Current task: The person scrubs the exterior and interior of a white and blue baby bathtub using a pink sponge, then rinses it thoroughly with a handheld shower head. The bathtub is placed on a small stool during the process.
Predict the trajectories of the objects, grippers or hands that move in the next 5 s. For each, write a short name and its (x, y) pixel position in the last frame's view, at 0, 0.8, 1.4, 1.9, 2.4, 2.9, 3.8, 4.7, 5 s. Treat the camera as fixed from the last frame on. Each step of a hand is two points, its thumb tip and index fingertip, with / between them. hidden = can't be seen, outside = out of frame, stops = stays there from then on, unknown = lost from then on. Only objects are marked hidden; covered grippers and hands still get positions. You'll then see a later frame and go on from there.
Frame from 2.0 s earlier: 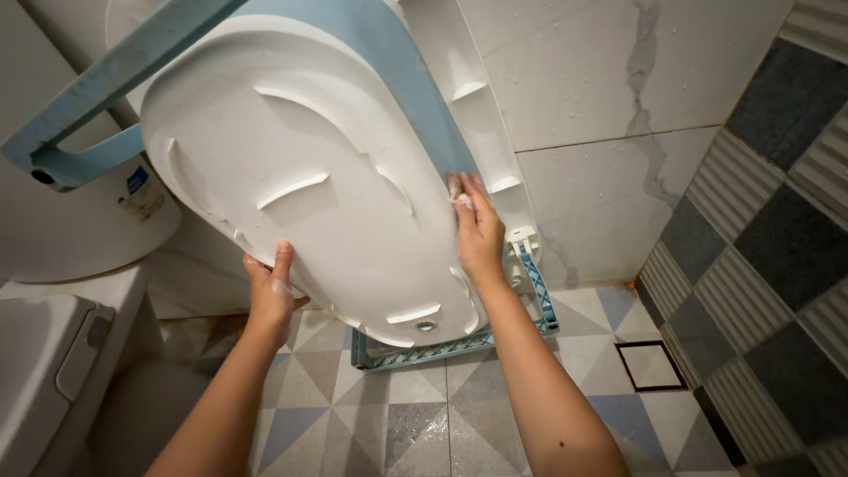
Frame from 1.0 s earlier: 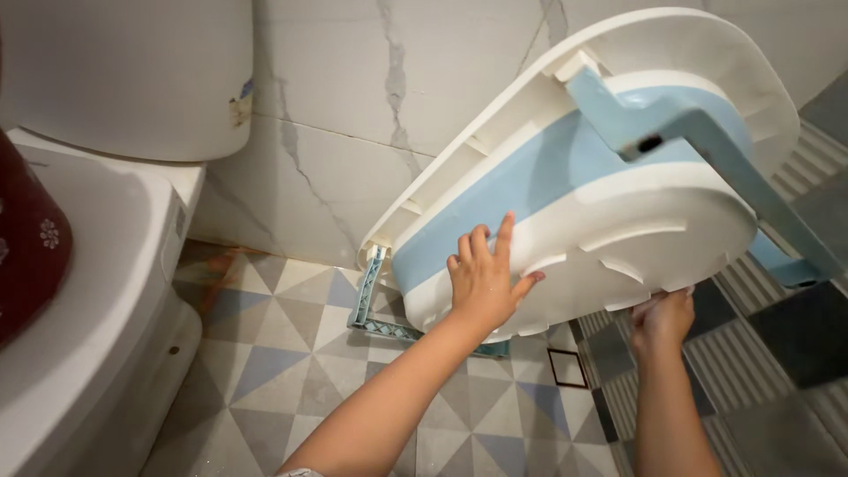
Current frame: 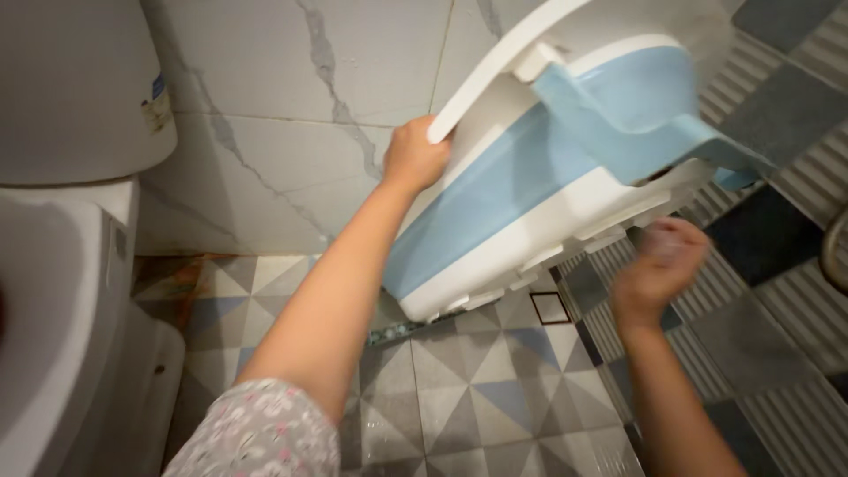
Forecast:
white and blue baby bathtub: (556, 179) (558, 179) (548, 176) (518, 179) (539, 169) (582, 40) outside outside outside
pink sponge: (662, 242) (501, 187) (570, 221) (629, 251) (597, 227) (664, 124) outside outside outside
left hand: (450, 126)/(450, 131) (476, 141)/(475, 144) (471, 140)/(470, 144) (435, 112)/(423, 131) (419, 74)/(400, 119) (363, 49)/(353, 46) outside outside (762, 20)/outside
right hand: (666, 236)/(659, 232) (484, 188)/(485, 182) (459, 230)/(455, 214) (635, 247)/(679, 200) (601, 225)/(630, 168) (663, 122)/(699, 34) outside outside outside

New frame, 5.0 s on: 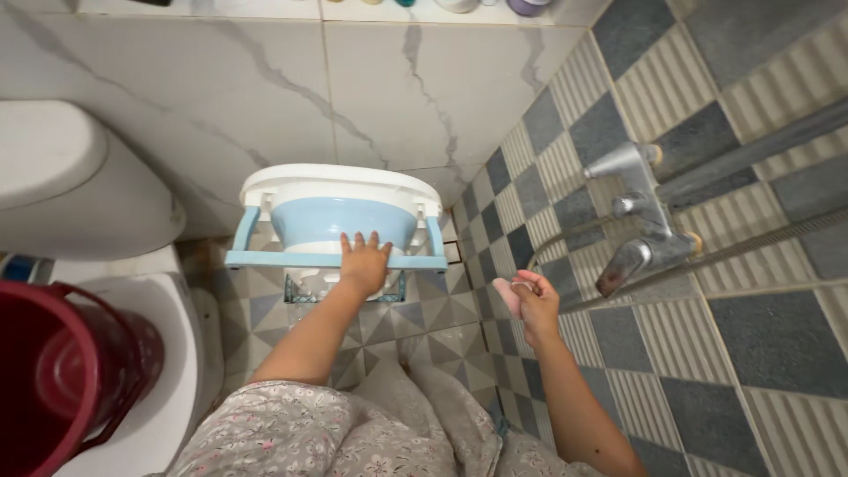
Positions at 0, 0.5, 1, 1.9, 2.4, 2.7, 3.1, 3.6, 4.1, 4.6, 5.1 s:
white and blue baby bathtub: (341, 225) (352, 241) (355, 288) (329, 196) (350, 219) (355, 218) (348, 202) (350, 203) (342, 199) stops
pink sponge: (509, 294) (508, 282) (522, 262) (482, 263) (493, 254) (498, 272) (494, 289) (481, 289) (499, 285) (504, 220) (402, 243)
left hand: (388, 270)/(388, 243) (381, 286)/(391, 272) (382, 343)/(387, 311) (348, 207)/(360, 193) (358, 210)/(382, 199) (354, 204)/(380, 192) (358, 194)/(380, 181) (364, 207)/(378, 170) (445, 220)/(441, 206) (512, 197)/(513, 193) (401, 225)/(404, 226)
right hand: (515, 286)/(519, 274) (521, 265)/(518, 261) (541, 242)/(541, 237) (496, 243)/(495, 236) (505, 235)/(505, 228) (512, 257)/(512, 250) (508, 274)/(506, 268) (495, 276)/(493, 269) (514, 271)/(512, 259) (520, 212)/(525, 192) (578, 164)/(567, 179)

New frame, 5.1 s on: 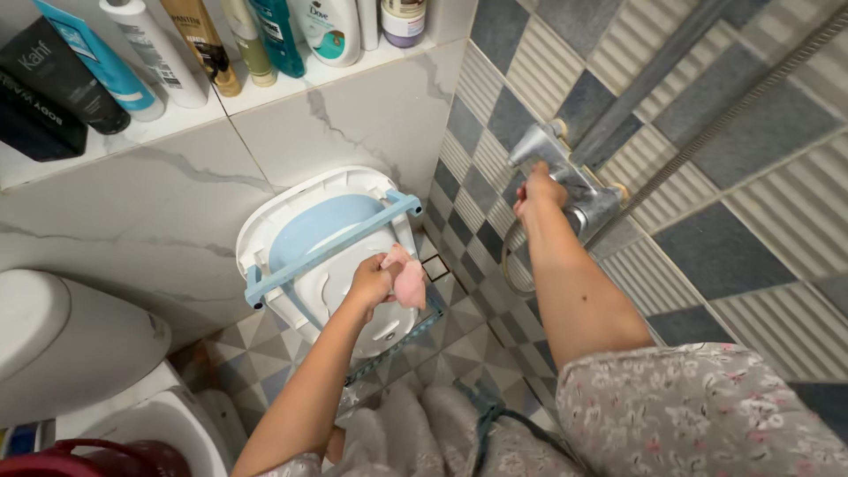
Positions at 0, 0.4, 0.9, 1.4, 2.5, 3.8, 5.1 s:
pink sponge: (405, 280) (393, 310) (413, 322) (462, 256) (497, 194) (493, 208) (495, 206)
chrome faucet lever: (577, 238) (577, 238) (586, 269) (588, 256) stops
left hand: (400, 264)/(403, 264) (390, 289)/(394, 294) (408, 302)/(413, 303) (462, 238)/(468, 239) (503, 191)/(499, 195) (478, 213)/(476, 232) (493, 190)/(505, 205)
right hand: (534, 163)/(530, 178) (572, 190)/(571, 202) (536, 263)/(521, 261) (501, 210)/(493, 207) (503, 208)/(495, 202) (483, 211)/(489, 193) (502, 191)/(493, 196)

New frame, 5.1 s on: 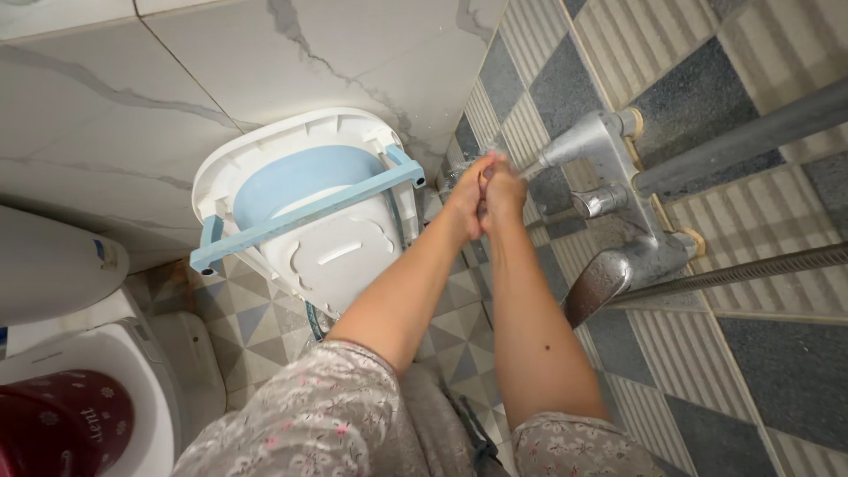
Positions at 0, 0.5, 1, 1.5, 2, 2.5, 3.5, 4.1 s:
pink sponge: (488, 179) (493, 179) (459, 210) (451, 286) outside outside hidden hidden
left hand: (488, 157)/(501, 181) (506, 163)/(505, 176) (436, 215)/(438, 220) (402, 322)/(405, 297) (493, 422)/(501, 403) outside/(558, 476) (597, 34)/outside (504, 3)/outside
right hand: (500, 158)/(487, 164) (490, 170)/(484, 164) (469, 194)/(460, 208) (443, 306)/(433, 282) outside outside unknown

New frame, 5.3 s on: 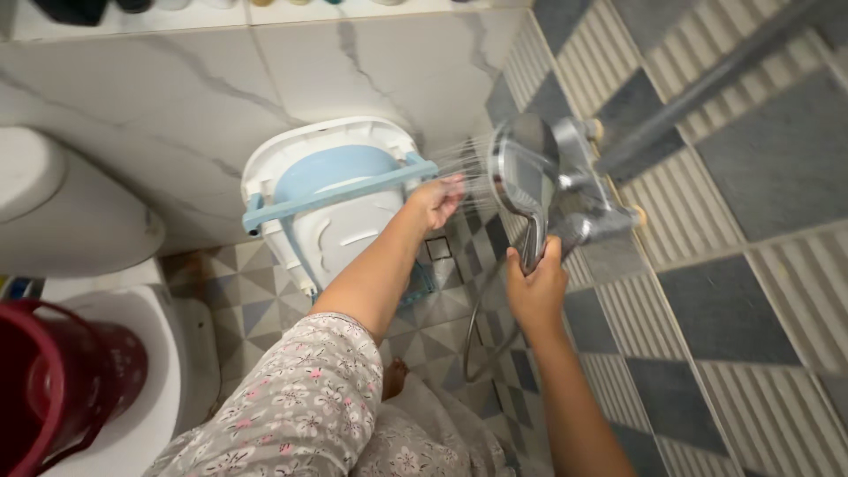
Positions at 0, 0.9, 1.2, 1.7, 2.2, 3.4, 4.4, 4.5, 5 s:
white and blue baby bathtub: (338, 201) (341, 205) (334, 204) (326, 199) (320, 207) (331, 199) (335, 191) (339, 188) (336, 194)
chrome handheld shower head: (526, 179) (454, 167) (440, 142) (375, 134) (348, 144) (377, 207) (483, 221) (485, 229) (497, 235)
left hand: (449, 175)/(461, 189) (321, 222)/(322, 190) (320, 221)/(320, 193) (319, 224)/(317, 190) (317, 222)/(320, 193) (315, 219)/(323, 194) (404, 195)/(399, 175) (409, 189)/(402, 174) (378, 207)/(375, 192)
right hand: (511, 251)/(534, 249) (438, 226)/(455, 226) (413, 205)/(433, 203) (366, 192)/(389, 186) (347, 203)/(365, 193) (380, 258)/(398, 250) (463, 270)/(482, 270) (473, 275)/(491, 275) (486, 279)/(501, 276)

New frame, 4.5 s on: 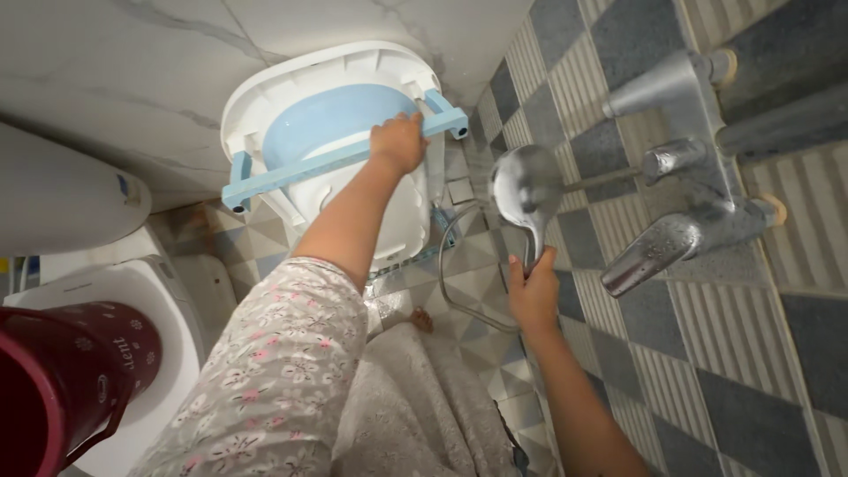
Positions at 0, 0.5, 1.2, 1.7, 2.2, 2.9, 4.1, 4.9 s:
white and blue baby bathtub: (338, 146) (336, 156) (315, 211) (309, 225) (317, 195) (346, 184) (323, 258) (346, 287)
chrome handheld shower head: (529, 196) (544, 202) (509, 202) (507, 219) (478, 205) (481, 188) (541, 338) (575, 334)
left hand: (426, 143)/(416, 122) (389, 170)/(383, 149) (384, 231)/(378, 206) (397, 224)/(388, 209) (390, 165)/(389, 167) (309, 145)/(281, 112) (238, 258)/(259, 248) (303, 306)/(305, 290)
right hand: (513, 256)/(535, 254) (528, 259)/(547, 254) (491, 273)/(515, 267) (472, 292)/(499, 290) (478, 271)/(502, 262) (470, 262)/(495, 257) (530, 394)/(553, 389) (538, 394)/(564, 394)

